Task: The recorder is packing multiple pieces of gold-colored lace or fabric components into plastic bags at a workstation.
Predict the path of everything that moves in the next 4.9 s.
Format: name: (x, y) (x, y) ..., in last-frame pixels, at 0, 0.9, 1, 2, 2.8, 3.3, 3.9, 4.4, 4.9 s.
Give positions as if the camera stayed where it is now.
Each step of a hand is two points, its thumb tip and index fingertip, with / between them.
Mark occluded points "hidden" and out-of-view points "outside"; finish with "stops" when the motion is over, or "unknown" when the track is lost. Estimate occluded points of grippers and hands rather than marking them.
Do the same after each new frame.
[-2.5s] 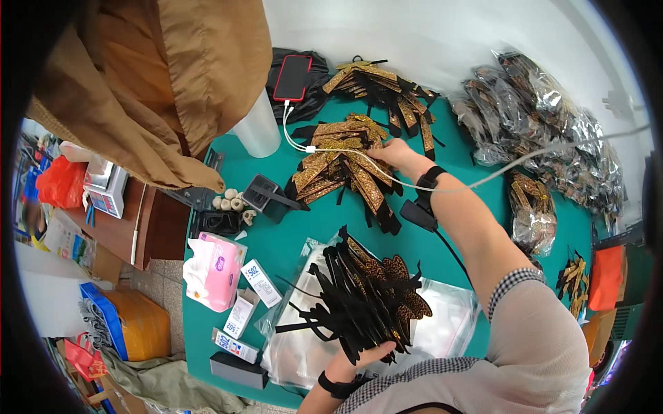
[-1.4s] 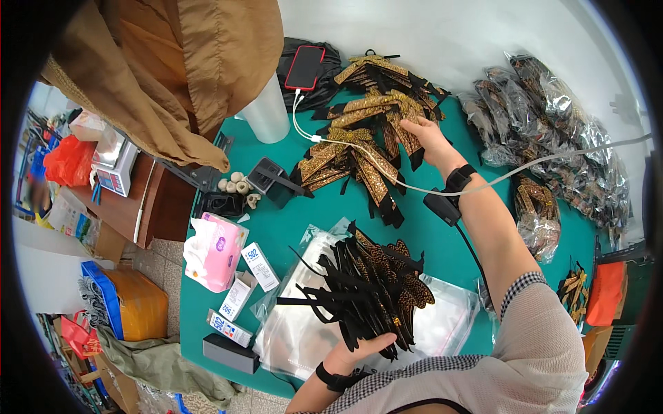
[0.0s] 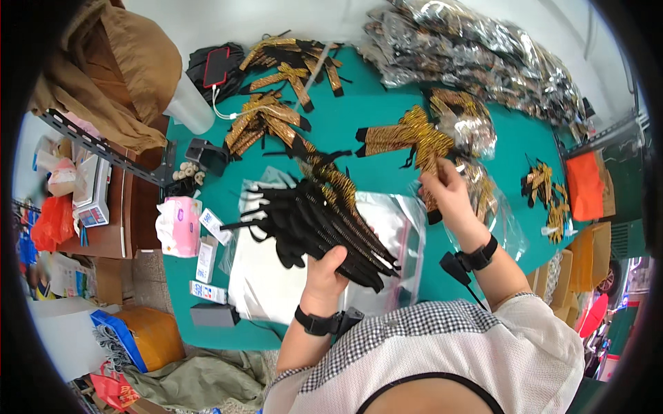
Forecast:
large bunch of gold and black bows: (319, 219) (407, 240) (406, 240) (457, 250) (521, 246) (527, 295) (498, 314) (497, 282) (502, 275)
clear plastic bag of gold bows: (482, 202) (482, 202) (482, 202) (482, 202) (482, 202) (482, 202) (454, 200) (466, 206) (456, 197)
left hand: (342, 249)/(351, 216) (418, 261)/(414, 251) (418, 261)/(413, 250) (418, 280)/(444, 237) (526, 262)/(532, 256) (517, 327)/(518, 317) (473, 254)/(485, 241) (496, 262)/(502, 257) (501, 236)/(507, 225)
right hand: (426, 173)/(425, 164) (409, 295)/(416, 246) (409, 294)/(416, 246) (458, 305)/(476, 254) (491, 290)/(522, 253) (504, 332)/(510, 314) (497, 343)/(491, 323) (498, 302)/(488, 293) (499, 293)/(491, 281)

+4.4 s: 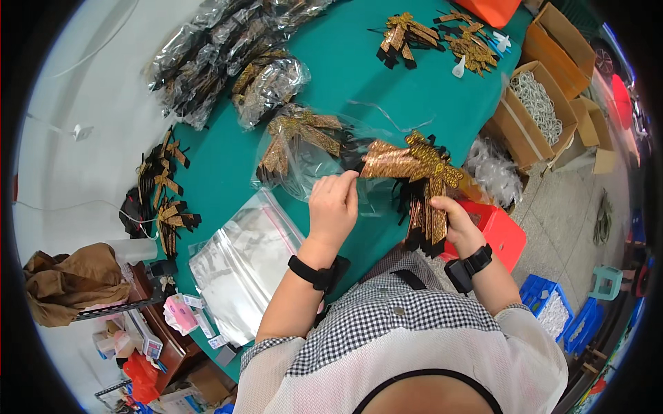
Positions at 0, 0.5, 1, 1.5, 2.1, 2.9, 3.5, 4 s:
large bunch of gold and black bows: (416, 181) (412, 171) (398, 160) (373, 136) (369, 137) (367, 135) (362, 135) (359, 139)
left hand: (353, 181)/(349, 172) (340, 150)/(335, 135) (350, 134)/(347, 131) (362, 156)/(362, 148) (347, 186)/(354, 196) (348, 193)/(353, 199) (358, 198)/(367, 209) (352, 202)/(346, 202)
right hand: (434, 203)/(419, 199) (420, 195)/(408, 187) (398, 196)/(396, 181) (384, 151)/(373, 154) (378, 126)/(366, 136) (371, 132)/(368, 138) (369, 143)/(361, 150) (365, 151)/(356, 156)

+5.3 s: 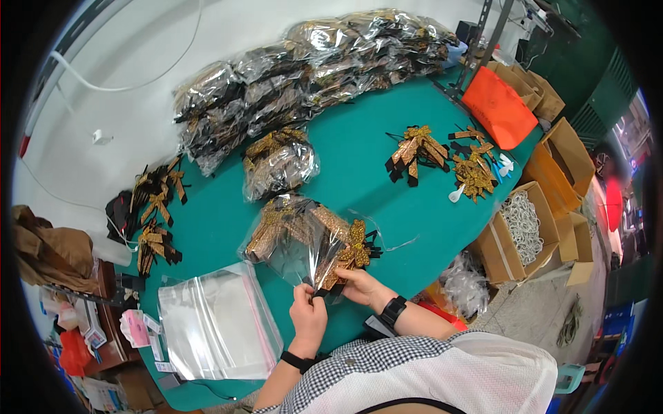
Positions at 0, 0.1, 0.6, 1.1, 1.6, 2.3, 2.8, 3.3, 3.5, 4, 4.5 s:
large bunch of gold and black bows: (340, 248) (340, 247) (343, 243) (334, 248) (315, 253) (316, 251) (313, 248) (299, 252) (294, 251) (292, 255) (288, 255)
clear plastic bag of gold bows: (293, 238) (294, 238) (293, 237) (294, 244) (287, 243) (285, 240) (285, 243) (285, 246) (285, 247) (289, 251) (288, 255)
left hand: (314, 296)/(312, 292) (314, 297)/(313, 292) (320, 296)/(316, 286) (338, 302)/(335, 295) (324, 306)/(322, 302) (313, 276)/(311, 271) (326, 280)/(323, 277) (342, 291)/(339, 289) (331, 293)/(321, 286) (323, 291)/(323, 275) (334, 302)/(284, 283)
right hand: (336, 267)/(329, 263) (333, 269)/(327, 265) (344, 264)/(336, 260) (324, 265)/(319, 265) (301, 273)/(297, 279) (321, 282)/(317, 283) (319, 264)/(325, 267) (288, 283)/(290, 287) (292, 277)/(294, 288) (335, 280)/(354, 276) (345, 244)/(348, 239)

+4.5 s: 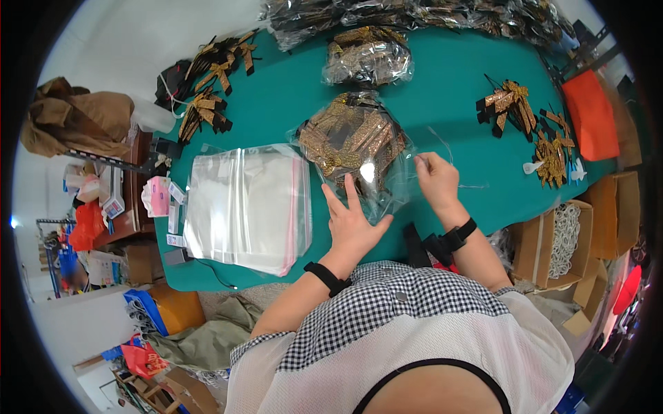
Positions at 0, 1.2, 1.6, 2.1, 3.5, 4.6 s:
large bunch of gold and black bows: (354, 150) (371, 146) (368, 149) (371, 155) (368, 162) (368, 154)
clear plastic bag of gold bows: (354, 150) (376, 159) (375, 169) (378, 176) (379, 184) (378, 175)
left hand: (383, 217)/(341, 177) (320, 224)/(324, 230) (353, 228)/(362, 226) (353, 235)/(363, 230) (356, 237)/(362, 232) (329, 234)/(336, 236)
right hand: (417, 161)/(420, 158) (433, 215)/(434, 215) (379, 240)/(377, 230) (359, 236)/(356, 226) (362, 240)/(361, 236) (441, 348)/(443, 342)

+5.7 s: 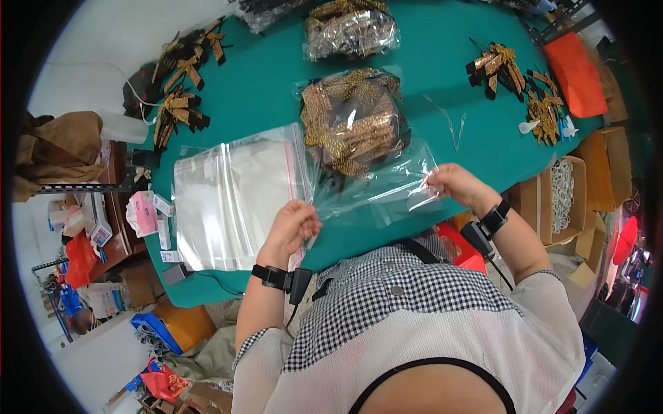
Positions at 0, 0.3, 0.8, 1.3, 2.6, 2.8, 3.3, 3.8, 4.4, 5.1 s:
large bunch of gold and black bows: (352, 140) (353, 151) (353, 157) (361, 150) (364, 159) (366, 162) (355, 142) hidden hidden hidden
clear plastic bag of gold bows: (357, 140) (359, 156) (359, 157) (361, 137) (360, 141) (362, 144) (351, 122) (278, 56) (270, 75) (270, 75)
left hand: (311, 204)/(307, 206) (302, 234)/(293, 223) (322, 226)/(339, 215) (296, 150)/(322, 174) (321, 151)/(313, 150) (298, 155)/(298, 155) (302, 128)/(311, 128) (235, 162)/(217, 165) (241, 206)/(232, 201) (226, 208)/(218, 201)
right hand: (430, 177)/(428, 181) (456, 206)/(452, 199) (429, 193)/(414, 192) (429, 120)/(420, 137) (395, 157)/(388, 138) (414, 129)/(415, 123) (378, 127)/(379, 118) (296, 33)/(300, 41) (310, 36)/(322, 20) (224, 84)/(231, 81)

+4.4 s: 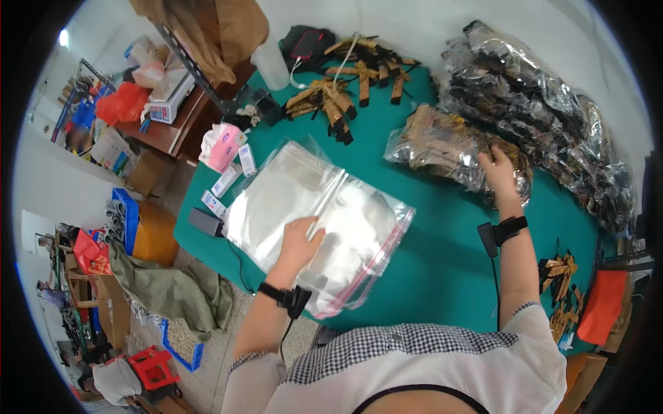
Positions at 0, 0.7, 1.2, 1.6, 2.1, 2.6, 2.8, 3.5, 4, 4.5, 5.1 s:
loose pile of gold and black bows: (373, 64) (373, 64) (373, 55) (371, 53) (370, 56) (363, 56) (364, 58) (359, 80) (357, 114) stops
stack of gold and black bows: (323, 103) (323, 103) (323, 103) (323, 103) (323, 103) (323, 103) (323, 103) (323, 114) (329, 140) stops
left hand: (323, 232)/(317, 218) (302, 215)/(300, 203) (302, 232)/(299, 218) (303, 247)/(302, 236) (301, 232)/(298, 219) (299, 231)/(298, 220) (300, 234)/(298, 222) (342, 127)/(327, 129) (347, 168)/(346, 161) (339, 166)/(341, 161) (335, 187)/(315, 166)
right hand: (478, 156)/(491, 148) (391, 123)/(395, 125) (371, 49)/(391, 34) (379, 62)/(389, 46) (376, 51)/(390, 56) (372, 50)/(381, 57) (374, 57)/(382, 62) (364, 84)/(382, 92) (357, 126)/(384, 118) (360, 124)/(393, 104) (460, 157)/(450, 162)

